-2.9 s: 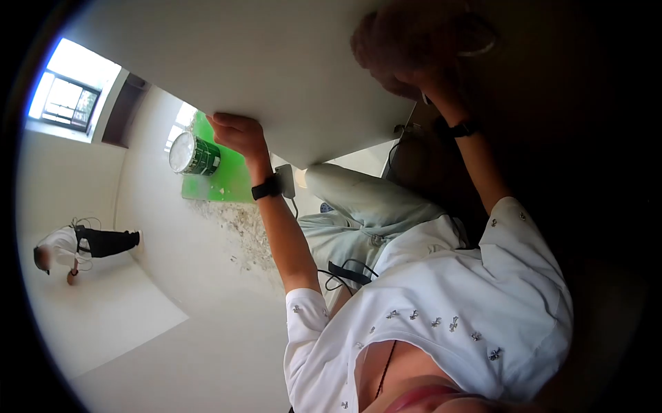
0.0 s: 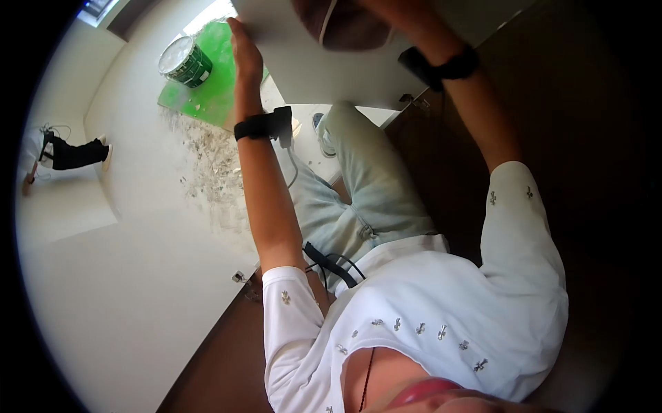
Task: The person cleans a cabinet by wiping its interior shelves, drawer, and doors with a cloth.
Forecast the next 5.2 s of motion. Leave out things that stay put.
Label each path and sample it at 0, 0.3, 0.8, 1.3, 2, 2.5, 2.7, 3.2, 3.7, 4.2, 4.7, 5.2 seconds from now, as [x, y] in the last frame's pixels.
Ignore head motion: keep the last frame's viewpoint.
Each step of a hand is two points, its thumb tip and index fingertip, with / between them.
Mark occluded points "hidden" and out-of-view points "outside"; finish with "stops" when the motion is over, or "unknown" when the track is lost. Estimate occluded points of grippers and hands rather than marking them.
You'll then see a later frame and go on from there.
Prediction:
brownish-pink cloth: [341, 21] [397, 79] [463, 35] [522, 21] outside outside hidden outside outside [358, 71] [394, 89] [411, 57]
white cabinet door: [357, 36] [354, 14] outside outside outside outside outside outside [342, 43] [342, 48] [353, 61] [381, 77]
left hand: [226, 20]/[255, 11] [229, 17]/[255, 8] [227, 24]/[252, 9] [247, 29]/[251, 22] [241, 19]/[262, 14] [236, 21]/[263, 19] [242, 24]/[264, 23] unknown
right hand: outside [388, 90]/[376, 77] [457, 50]/[456, 26] [515, 27]/[530, 0] outside outside unknown

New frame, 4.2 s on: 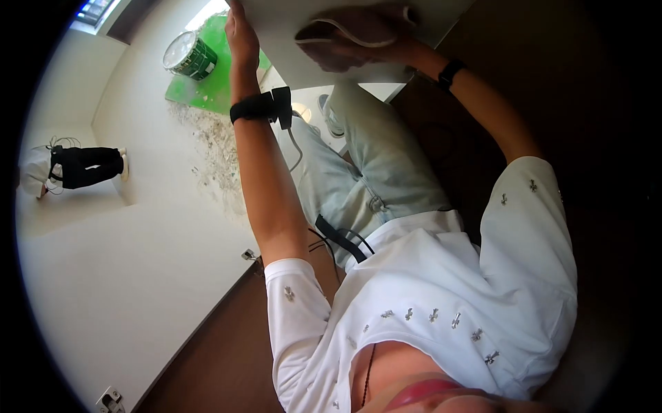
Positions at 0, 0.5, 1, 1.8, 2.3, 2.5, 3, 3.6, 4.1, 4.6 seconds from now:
brownish-pink cloth: [352, 36] [395, 56] [403, 18] [465, 70] [515, 86] [468, 85] [435, 99] [424, 122] [404, 106] [233, 318]
white cabinet door: [336, 21] [350, 32] [381, 47] [418, 33] stops
left hand: [232, 2]/[250, 2] [238, 0]/outside [309, 4]/outside [447, 93]/[436, 64] [498, 96]/[502, 69] [456, 102]/[456, 79] [432, 98]/[421, 103] [436, 147]/[435, 148] [428, 127]/[422, 126] outside
right hand: [342, 49]/[329, 25] [391, 69]/[377, 59] outside [454, 78]/[469, 59] [486, 88]/[500, 76] [452, 81]/[463, 68] [441, 102]/[441, 93] [424, 140]/[429, 124] [433, 98]/[424, 92] [208, 297]/[209, 303]

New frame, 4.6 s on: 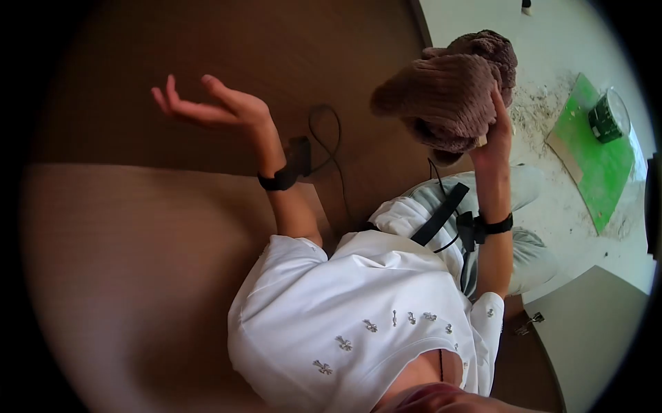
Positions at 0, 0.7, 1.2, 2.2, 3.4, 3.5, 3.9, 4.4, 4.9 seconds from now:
brownish-pink cloth: [455, 93] outside outside [463, 77] [435, 90] [447, 99] [438, 137] [419, 145] [450, 133]
left hand: [206, 75]/[174, 76] [236, 20]/[171, 21] [193, 107]/[162, 80] [473, 95]/[470, 81] [434, 85]/[436, 83] [449, 88]/[449, 85] [426, 130]/[424, 121] [407, 160]/[398, 142] [442, 136]/[440, 110]

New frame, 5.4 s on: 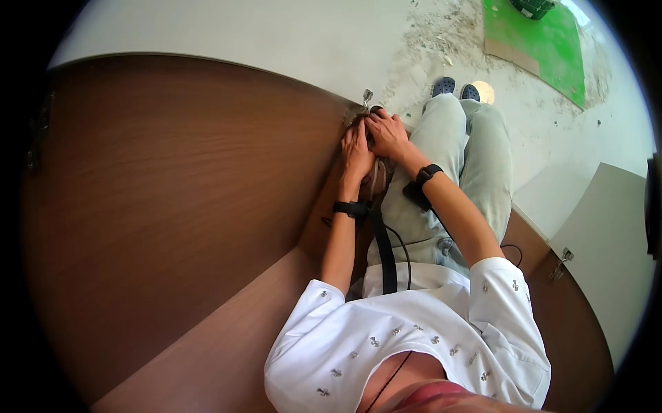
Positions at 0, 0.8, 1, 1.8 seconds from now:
brownish-pink cloth: [370, 150] [386, 137] [390, 127] [379, 133]
left hand: [371, 144]/[362, 117] [381, 132]/[383, 122] [382, 132]/[384, 125] [380, 139]/[372, 138]
right hand: [372, 144]/[368, 121] [379, 139]/[388, 126] [383, 142]/[389, 127] [378, 143]/[378, 132]

